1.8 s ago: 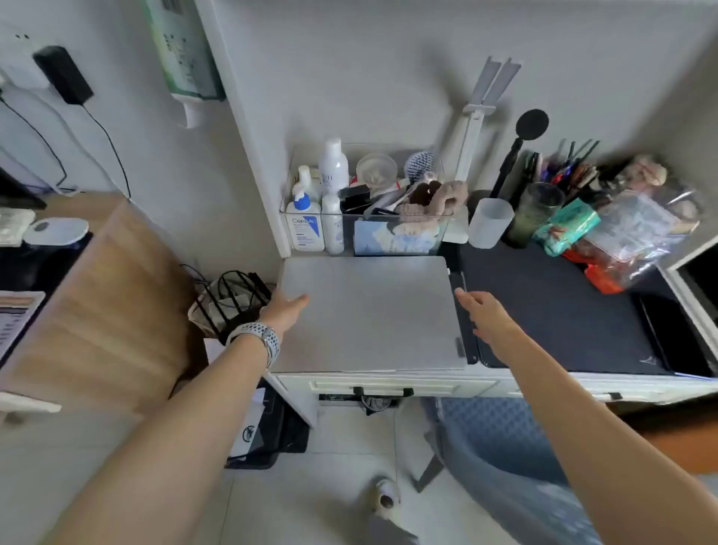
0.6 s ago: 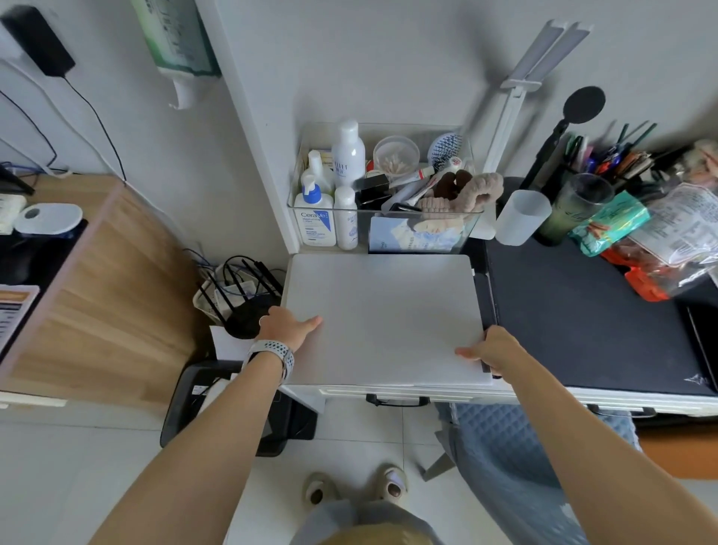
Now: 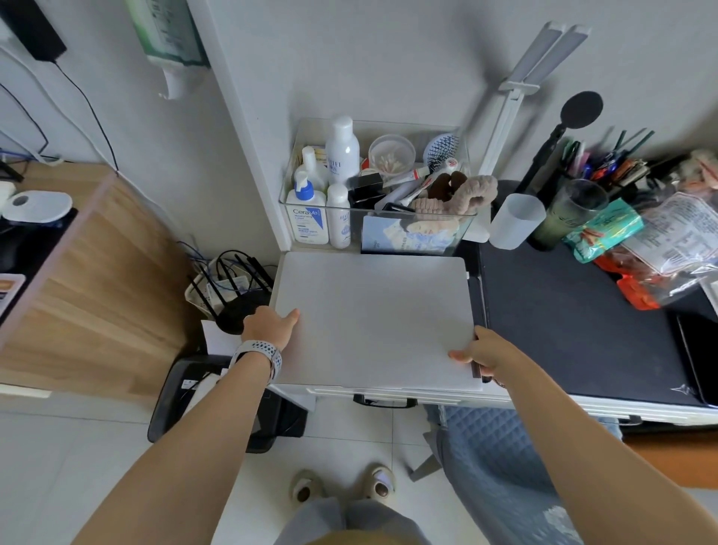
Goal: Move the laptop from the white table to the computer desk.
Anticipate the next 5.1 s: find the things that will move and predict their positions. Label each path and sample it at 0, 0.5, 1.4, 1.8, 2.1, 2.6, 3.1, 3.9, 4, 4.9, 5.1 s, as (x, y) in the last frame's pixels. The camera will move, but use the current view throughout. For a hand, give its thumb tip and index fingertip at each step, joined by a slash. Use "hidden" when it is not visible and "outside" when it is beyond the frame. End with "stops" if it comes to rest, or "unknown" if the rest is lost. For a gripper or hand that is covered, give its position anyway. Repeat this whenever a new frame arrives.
silver laptop: (374, 318) (376, 321) (377, 320) (371, 322) (371, 327) (370, 330) (372, 331) (380, 333) (381, 325) (61, 434) outside
left hand: (296, 309)/(270, 320) (304, 313)/(271, 313) (302, 304)/(284, 315) (300, 314)/(269, 318) (301, 320)/(270, 324) (304, 327)/(274, 325) (336, 344)/(276, 319) (353, 358)/(319, 300) (353, 354)/(317, 296) (4, 505)/outside outside
right hand: (450, 357)/(459, 344) (456, 349)/(454, 336) (474, 335)/(463, 332) (466, 342)/(465, 340) (422, 351)/(476, 344) (415, 355)/(479, 341) (427, 350)/(490, 332) (431, 353)/(465, 297) (433, 347)/(468, 289) (157, 427)/(193, 324) outside

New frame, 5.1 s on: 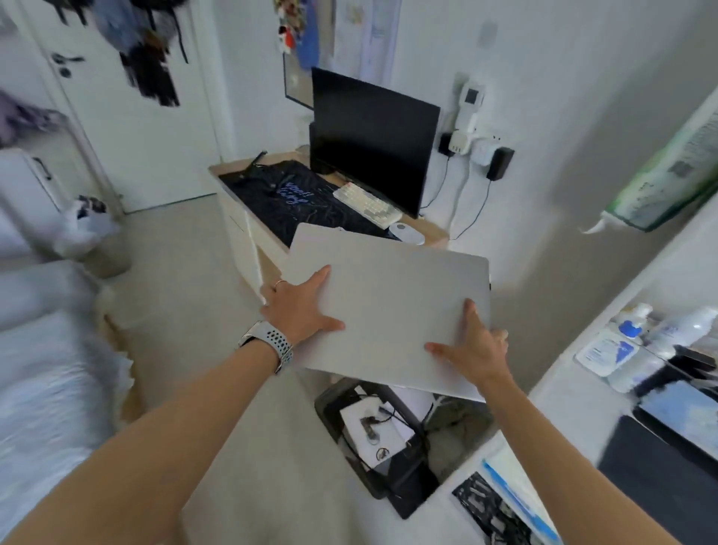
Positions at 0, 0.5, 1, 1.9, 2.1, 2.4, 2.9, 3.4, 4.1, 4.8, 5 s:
silver laptop: (389, 308) (289, 203) (251, 146) (259, 123) (265, 134) (270, 152) (266, 167) (267, 178) stops
left hand: (348, 321)/(325, 262) (254, 214)/(223, 166) (220, 151)/(193, 114) (232, 123)/(227, 96) (240, 130)/(237, 104) (242, 147)/(243, 126) (237, 160)/(241, 141) (239, 168)/(244, 153) (239, 169)/(243, 153) (239, 167)/(243, 153) (243, 158)/(246, 143)
right hand: (424, 341)/(468, 301) (318, 222)/(353, 183) (271, 158)/(298, 128) (264, 132)/(286, 110) (268, 139)/(289, 120) (271, 157)/(291, 139) (267, 169)/(287, 151) (268, 177)/(290, 165) (269, 176)/(292, 165) (269, 177)/(295, 165) (271, 168)/(294, 158)

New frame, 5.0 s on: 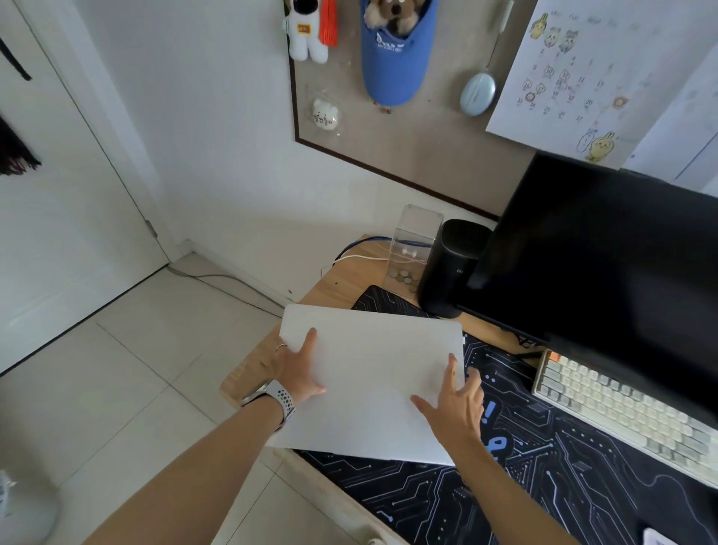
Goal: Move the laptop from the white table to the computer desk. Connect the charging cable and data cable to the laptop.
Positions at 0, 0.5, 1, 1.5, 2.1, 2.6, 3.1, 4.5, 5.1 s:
white charging cable: (347, 257) (347, 257) (347, 257) (347, 257) (347, 257) (347, 257) (347, 257) (335, 234) (333, 218)
left hand: (328, 383)/(311, 326) (380, 225)/(365, 150) (292, 198)/(270, 134) (250, 213)/(234, 179) (217, 210)/(215, 191) (273, 236)/(277, 228) (316, 251)/(318, 247) (325, 230)/(323, 241) (327, 196)/(323, 209)
right hand: (411, 393)/(455, 353) (450, 227)/(518, 160) (407, 236)/(482, 147) (386, 198)/(420, 134) (279, 201)/(292, 162) (302, 242)/(305, 212) (317, 251)/(322, 235) (321, 263)/(324, 258) (315, 216)/(310, 219)

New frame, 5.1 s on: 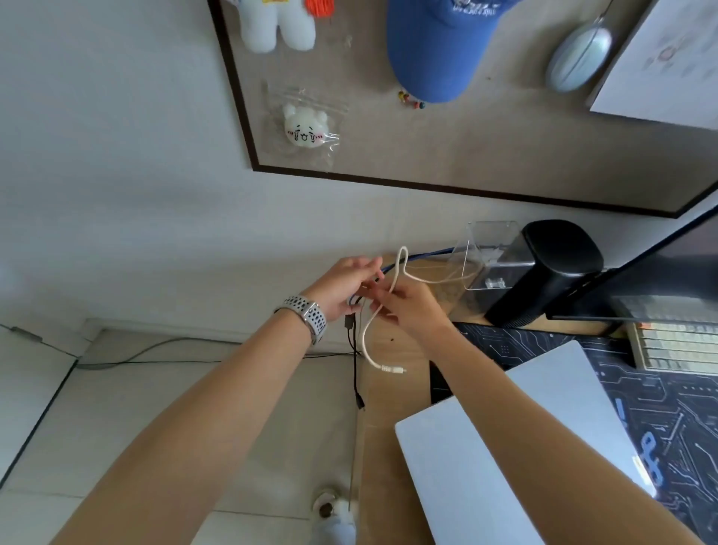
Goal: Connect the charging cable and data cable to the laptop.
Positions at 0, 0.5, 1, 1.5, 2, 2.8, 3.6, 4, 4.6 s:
white charging cable: (393, 281) (386, 329) (376, 369) (372, 354) (356, 348) (362, 346) (368, 345) (368, 342) (373, 340)
left hand: (384, 259)/(384, 279) (380, 395)/(395, 401) (366, 450)/(358, 447) (362, 443)/(366, 464) (372, 445)/(376, 459) (375, 448)/(379, 468) (376, 447)/(383, 473) (373, 450)/(383, 471) (315, 372)/(307, 365)
right hand: (378, 292)/(370, 299) (406, 338)/(399, 347) (407, 462)/(398, 455) (377, 441)/(367, 428) (391, 438)/(385, 432) (393, 436)/(390, 428) (393, 435)/(389, 430) (394, 434)/(391, 432) (409, 365)/(402, 339)

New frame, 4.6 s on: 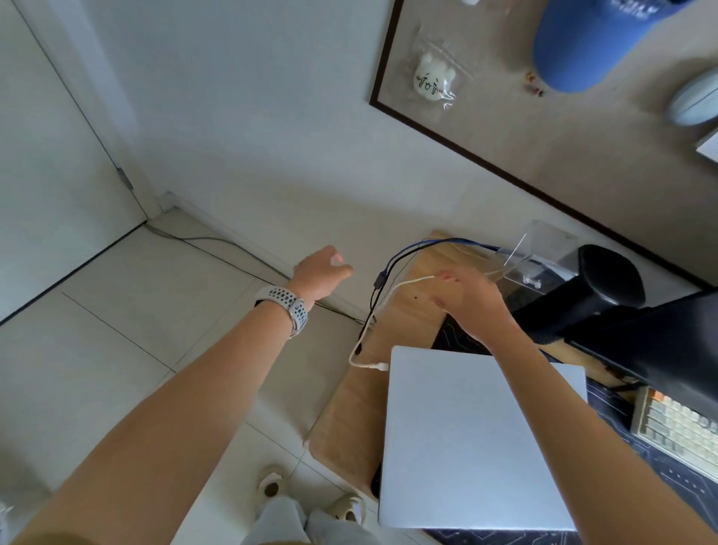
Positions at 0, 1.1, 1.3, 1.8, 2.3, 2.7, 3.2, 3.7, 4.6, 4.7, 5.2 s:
thick black data cable: (392, 266) (392, 266) (410, 264) (422, 248) (446, 217) (429, 200) (407, 177) (391, 210) (353, 286) (349, 286) (347, 287)
left hand: (352, 269)/(346, 265) (400, 255)/(396, 256) (408, 257)/(404, 257) (418, 230)/(422, 237) (449, 195)/(457, 190) (426, 174)/(423, 178) (398, 161)/(409, 172) (388, 218)/(401, 219) (359, 356)/(353, 367) (347, 353)/(343, 365) (328, 358)/(333, 366)
right hand: (431, 296)/(434, 277) (434, 272)/(437, 262) (440, 274)/(442, 263) (430, 260)/(427, 255) (399, 213)/(393, 216) (432, 175)/(427, 176) (399, 222)/(399, 226) (442, 302)/(429, 299) (372, 373)/(363, 348) (374, 369)/(372, 348) (349, 370)/(351, 357)

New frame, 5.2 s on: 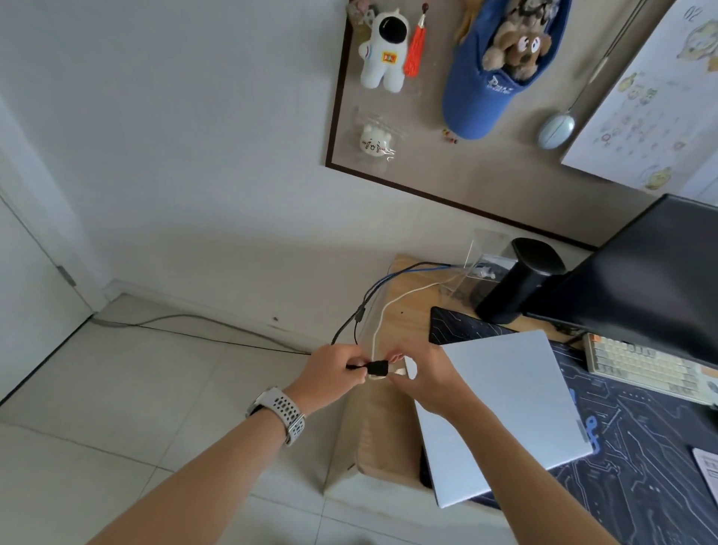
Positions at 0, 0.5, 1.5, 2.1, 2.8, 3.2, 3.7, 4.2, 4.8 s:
thick black data cable: (352, 315) (355, 321) (348, 327) stops
left hand: (366, 369)/(372, 374) (383, 386)/(375, 397) (391, 380)/(387, 389) (390, 381)/(388, 382) (392, 379)/(388, 383) (391, 380)/(389, 385) (392, 382)/(388, 388) (393, 382)/(391, 386) (395, 388)/(386, 396)
right hand: (388, 373)/(386, 362) (409, 367)/(404, 348) stops

